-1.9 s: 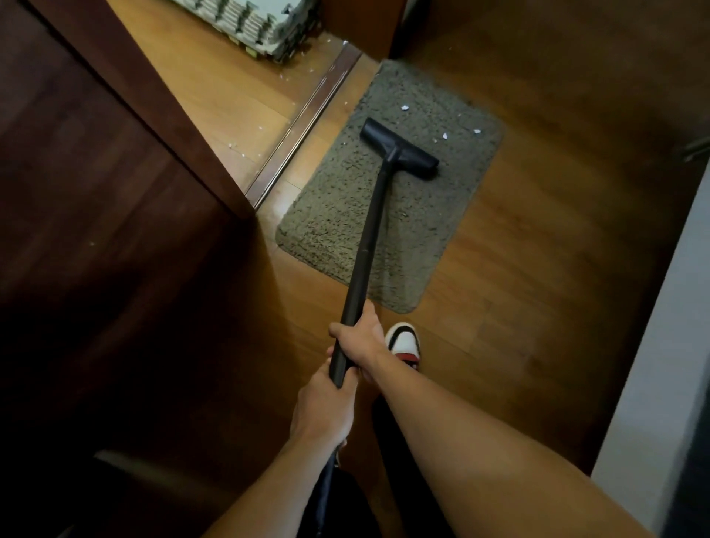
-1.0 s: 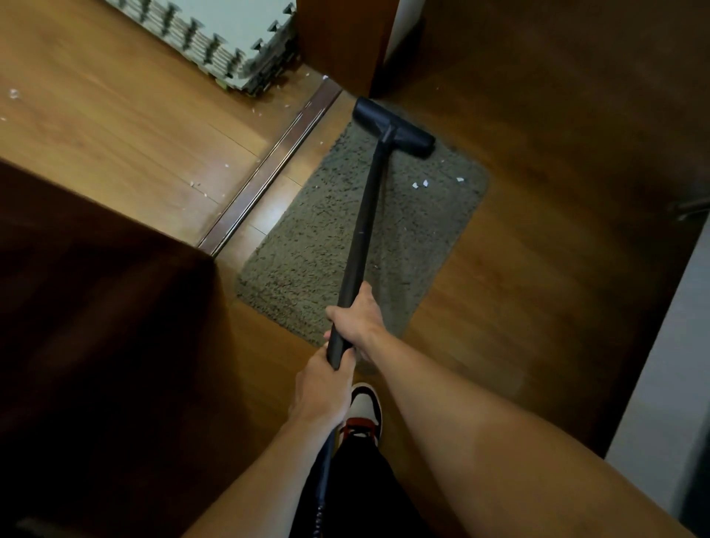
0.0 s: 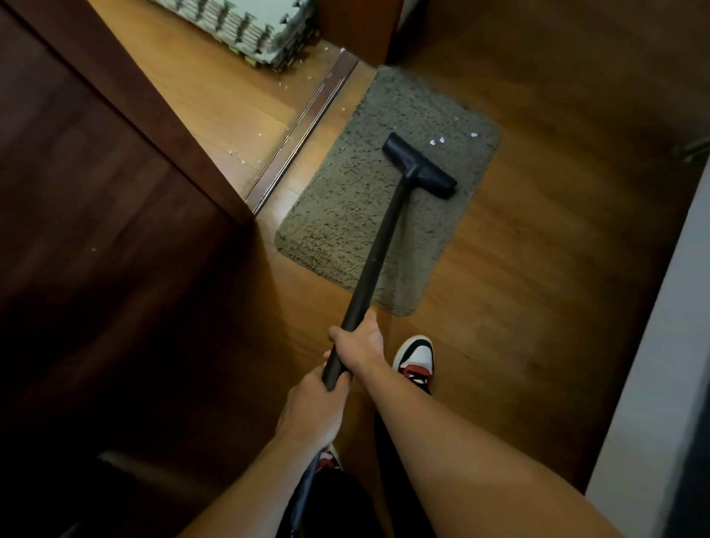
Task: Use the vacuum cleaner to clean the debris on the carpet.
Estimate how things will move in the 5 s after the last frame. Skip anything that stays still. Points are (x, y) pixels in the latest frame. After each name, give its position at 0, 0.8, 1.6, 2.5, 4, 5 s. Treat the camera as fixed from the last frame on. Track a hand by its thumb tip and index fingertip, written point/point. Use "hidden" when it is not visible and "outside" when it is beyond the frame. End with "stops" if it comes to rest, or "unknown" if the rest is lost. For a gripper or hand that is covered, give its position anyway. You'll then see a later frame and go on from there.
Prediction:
black vacuum wand with floor nozzle and hose: (377, 255) (440, 185) (407, 229) (400, 221) (371, 257) (463, 176)
left hand: (348, 368)/(348, 386) (426, 280)/(418, 295) (394, 334)/(390, 350) (383, 315)/(377, 328) (348, 369)/(347, 393) (445, 254)/(440, 276)
right hand: (332, 330)/(353, 315) (404, 254)/(418, 242) (371, 302)/(391, 284) (363, 286)/(378, 276) (331, 328)/(351, 309) (425, 229)/(437, 222)

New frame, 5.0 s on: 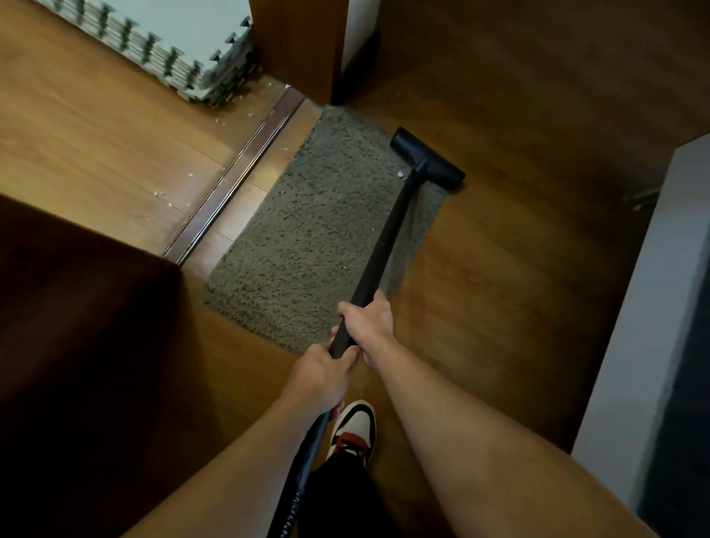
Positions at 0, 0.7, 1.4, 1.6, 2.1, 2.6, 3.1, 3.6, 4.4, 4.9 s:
black vacuum wand with floor nozzle and hose: (382, 253) (296, 329) (327, 306) (348, 275) (370, 254) (311, 326) (310, 355) (372, 284) (358, 285) (277, 349)
left hand: (357, 346)/(349, 373) (258, 458)/(250, 490) (297, 421)/(288, 454) (322, 382)/(314, 410) (352, 343)/(342, 375) (283, 446)/(272, 479) (278, 476)/(273, 498) (340, 387)/(332, 388) (333, 389)/(325, 404) (231, 487)/(230, 505)
right hand: (341, 309)/(358, 298) (243, 401)/(274, 381) (282, 370)/(304, 355) (305, 337)/(325, 324) (333, 305)/(351, 296) (265, 385)/(292, 369) (268, 420)/(291, 399) (329, 345)/(344, 333) (319, 346)/(339, 331) (231, 422)/(255, 402)

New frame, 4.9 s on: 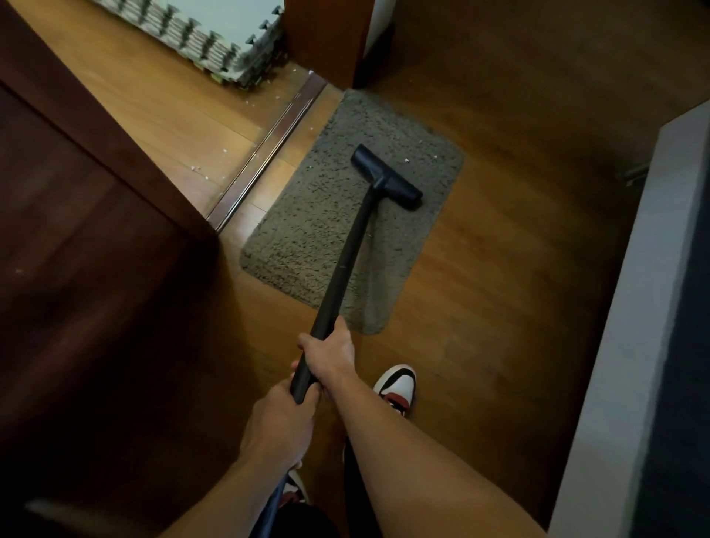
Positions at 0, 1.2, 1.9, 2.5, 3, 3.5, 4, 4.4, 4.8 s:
black vacuum wand with floor nozzle and hose: (343, 272) (414, 207) (363, 273) (396, 217) (407, 204) (356, 258) (384, 241) (428, 188) (436, 178)
left hand: (317, 379)/(314, 397) (404, 282)/(398, 305) (344, 377)/(342, 400) (386, 299)/(381, 320) (401, 285)/(395, 309) (337, 352)/(331, 380) (369, 331)/(364, 354) (420, 267)/(413, 296) (431, 252)/(422, 279)
right hand: (302, 339)/(320, 324) (383, 254)/(395, 247) (325, 336)/(344, 321) (364, 270)/(378, 261) (376, 257)/(389, 249) (318, 317)/(337, 303) (348, 296)/(361, 287) (395, 243)/(403, 236) (405, 229)/(413, 223)

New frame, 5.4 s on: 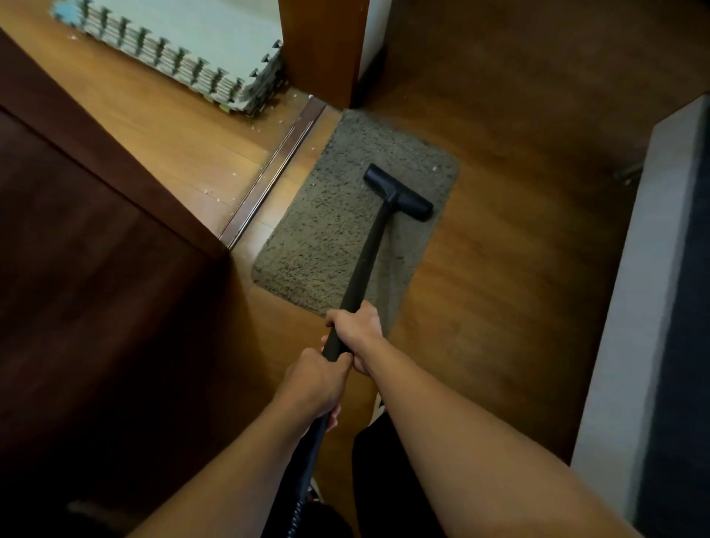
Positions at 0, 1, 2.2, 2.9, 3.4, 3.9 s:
black vacuum wand with floor nozzle and hose: (363, 272) (430, 223) (364, 294) (436, 218) (437, 223) (362, 324)
left hand: (348, 357)/(340, 384) (436, 291)/(418, 306) (346, 389)/(342, 406) (440, 290)/(427, 310) (438, 294)/(430, 314) (357, 422)/(352, 441)
right hand: (329, 322)/(344, 311) (400, 273)/(409, 266) (331, 345)/(348, 333) (407, 261)/(413, 258) (411, 265)/(417, 260) (334, 376)/(346, 366)

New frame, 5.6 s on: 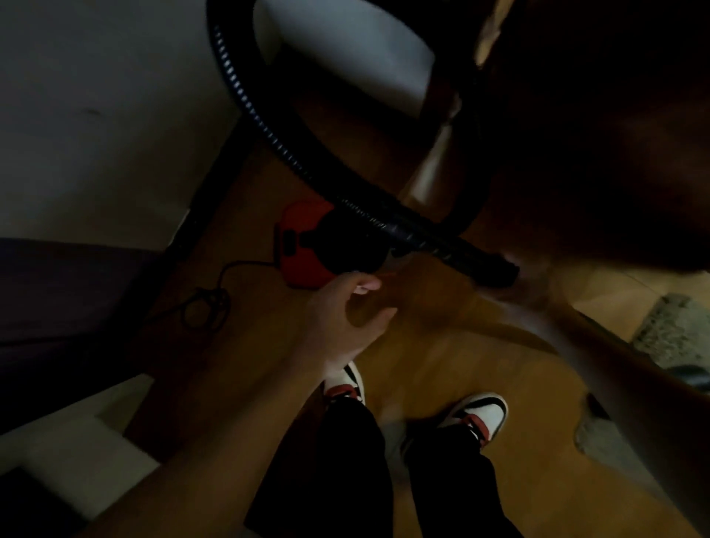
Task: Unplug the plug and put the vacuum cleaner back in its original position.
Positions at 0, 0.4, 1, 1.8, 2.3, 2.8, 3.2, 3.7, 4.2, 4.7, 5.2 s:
black vacuum wand with floor nozzle and hose: hidden (451, 251) (405, 242) (253, 254) outside outside outside outside outside (256, 75) (256, 73)
black power plug with cord: hidden hidden hidden hidden outside outside outside outside outside (124, 245) (230, 207)
left hand: (396, 313)/(381, 287) (336, 281)/(291, 239) (321, 273)/(290, 240) (139, 266)/(83, 219) outside outside outside outside outside (144, 246)/(140, 247) (254, 213)/(225, 213)

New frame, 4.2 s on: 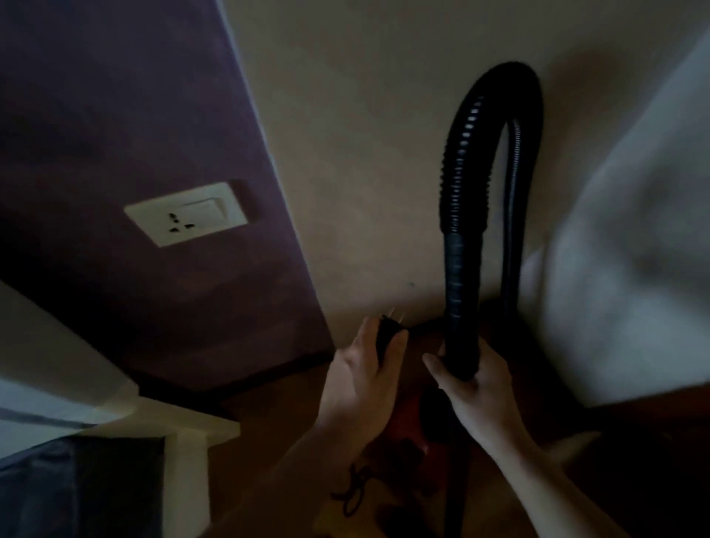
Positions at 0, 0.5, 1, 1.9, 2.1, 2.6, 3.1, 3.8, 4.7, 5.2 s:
black vacuum wand with floor nozzle and hose: (461, 366) (658, 431) (596, 385) (646, 413) outside hidden hidden hidden hidden hidden
red and black vacuum cleaner canister: (419, 435) (419, 435) (419, 435) (398, 473) (406, 462) (529, 421) outside outside hidden hidden
black power plug with cord: (389, 329) (443, 399) (457, 391) (470, 415) (522, 402) hidden hidden hidden hidden hidden
left hand: (400, 331)/(395, 327) (457, 410)/(446, 404) (474, 409)/(446, 390) (482, 442)/(460, 423) (538, 443)/(503, 418) unknown
right hand: (426, 361)/(437, 360) (610, 405)/(628, 424) (567, 364)/(579, 367) (618, 381)/(632, 388) outside unknown

